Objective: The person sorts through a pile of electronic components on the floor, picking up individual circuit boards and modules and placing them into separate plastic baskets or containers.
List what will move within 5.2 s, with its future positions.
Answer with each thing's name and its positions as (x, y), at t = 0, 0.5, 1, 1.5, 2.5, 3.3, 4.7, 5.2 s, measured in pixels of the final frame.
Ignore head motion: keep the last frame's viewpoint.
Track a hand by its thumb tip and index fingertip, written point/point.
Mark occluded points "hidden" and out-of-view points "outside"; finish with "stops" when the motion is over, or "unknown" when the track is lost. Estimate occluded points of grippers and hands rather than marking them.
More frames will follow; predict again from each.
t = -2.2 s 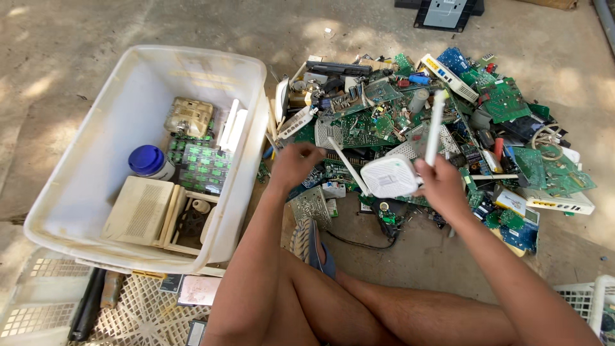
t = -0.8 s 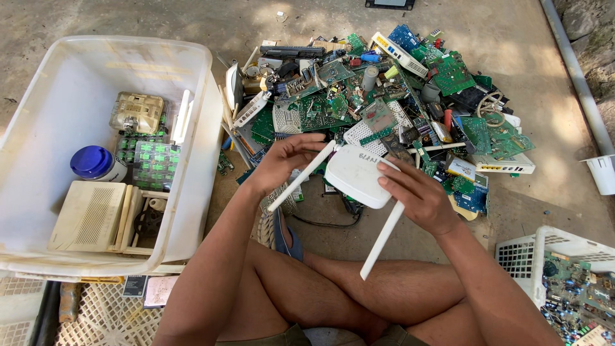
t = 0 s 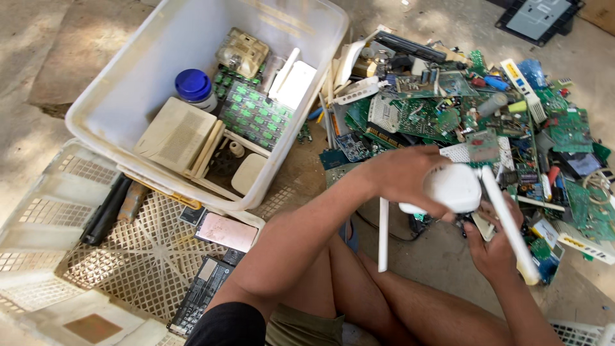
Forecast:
white router with two antennas: (448, 189) (191, 79) (248, 136) (245, 175) hidden hidden hidden hidden
small green circuit board with yellow components: hidden hidden hidden hidden (380, 121) (487, 189) outside outside
left hand: (449, 219)/(450, 168) (215, 88)/(172, 70) (243, 127)/(272, 135) (226, 168)/(258, 179) (371, 131)/(376, 121) (450, 181)/(449, 169) (451, 222)/(464, 204) unknown
right hand: (468, 225)/(501, 197) (438, 231)/(450, 199) (434, 234)/(444, 205) (432, 235)/(442, 206) (422, 245)/(424, 232) (505, 202)/(475, 198) (614, 268)/(607, 244) outside

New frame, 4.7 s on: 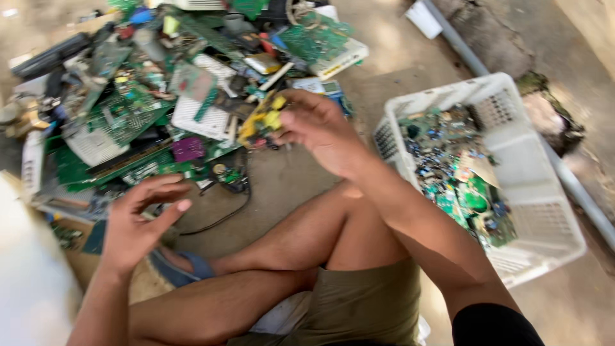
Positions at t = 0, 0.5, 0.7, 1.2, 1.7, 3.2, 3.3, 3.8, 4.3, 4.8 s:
small green circuit board with yellow components: (263, 120) (525, 175) (530, 210) (511, 226) stops
small purple circuit board: (187, 148) (187, 148) (187, 148) (187, 148) (187, 148) (219, 197) (214, 194) (207, 199) (422, 55) (472, 131)
right hand: (284, 120)/(273, 101) (533, 177)/(530, 168) (528, 210)/(521, 201) (522, 227)/(521, 228) (411, 129)/(414, 119) (223, 205)/(221, 196) (220, 199)/(221, 189) (219, 196)/(215, 195) (434, 63)/(438, 60) (479, 134)/(480, 130)

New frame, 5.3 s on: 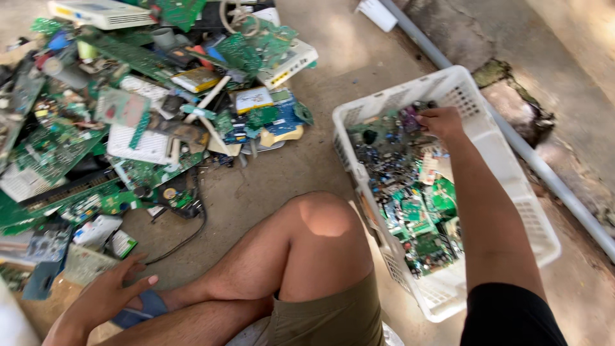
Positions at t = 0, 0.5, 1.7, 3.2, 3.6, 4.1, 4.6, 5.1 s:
small purple circuit board: (410, 118) hidden hidden (263, 171) stops
white circuit breaker: (96, 232) (96, 232) (95, 211) (75, 223) (67, 239) outside outside outside
left hand: (154, 279)/(147, 262) (175, 263)/(167, 238) (194, 248)/(184, 244) (39, 211)/(78, 202) (79, 229)/(99, 213) outside outside outside
right hand: (415, 116)/(418, 114) (338, 83)/(342, 83) (111, 204)/(121, 191) (122, 219)/(119, 210) (125, 215)/(99, 223) (163, 214)/(132, 189) (201, 209)/(188, 189) (207, 209)/(199, 191)

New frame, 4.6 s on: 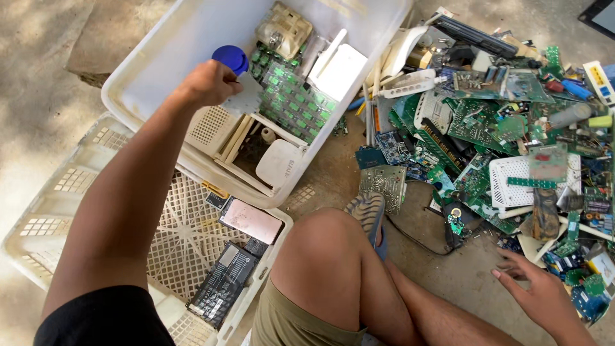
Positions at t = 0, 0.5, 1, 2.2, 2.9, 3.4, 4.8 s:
white circuit breaker: (244, 94) (207, 99) (219, 97) (212, 117) stops
pale gray-green circuit board: (382, 185) (382, 185) (382, 185) (434, 197) (565, 253) (544, 239) outside
left hand: (240, 88)/(238, 88) (197, 92)/(197, 91) (221, 111)/(218, 86) (475, 94)/(466, 113) (499, 229)/(505, 200) (492, 215)/(501, 190) (394, 172)/(405, 151)
right hand: (495, 275)/(497, 249) (490, 276)/(492, 255) (487, 277)/(486, 256) (444, 209)/(446, 206) (548, 285)/(547, 289) (557, 266)/(559, 246) outside

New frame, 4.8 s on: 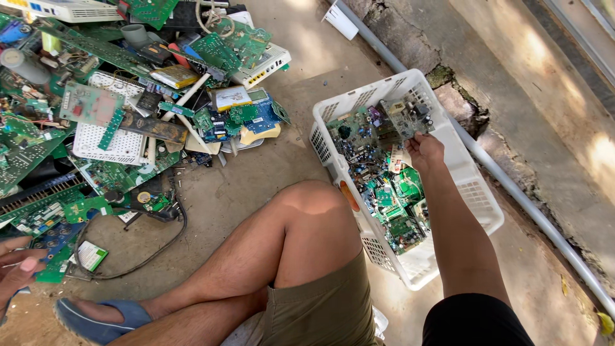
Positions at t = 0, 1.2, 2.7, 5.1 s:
pale gray-green circuit board: (407, 115) (386, 117) stops
long blue circuit board: hidden hidden outside (432, 217)
left hand: (41, 266)/(27, 235) (15, 279)/outside outside outside/(10, 255)
right hand: (416, 134)/(416, 133) (185, 144)/(182, 140) (90, 207)/(73, 182) (424, 230)/(424, 230)

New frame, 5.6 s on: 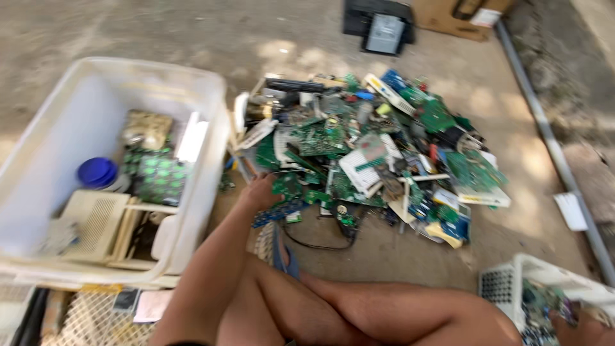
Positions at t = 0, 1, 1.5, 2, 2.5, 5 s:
green circuit board with LCD: (287, 185) (295, 179) (306, 185) (261, 168) (314, 199) outside
left hand: (283, 197)/(274, 175) (281, 162)/(284, 164) (282, 157)/(289, 162) (274, 150)/(281, 158) (305, 164)/(297, 182) unknown
right hand: (548, 310)/(574, 304) (383, 229)/(383, 208) (383, 229)/(381, 209) (381, 231)/(378, 209) (362, 215)/(349, 207) outside

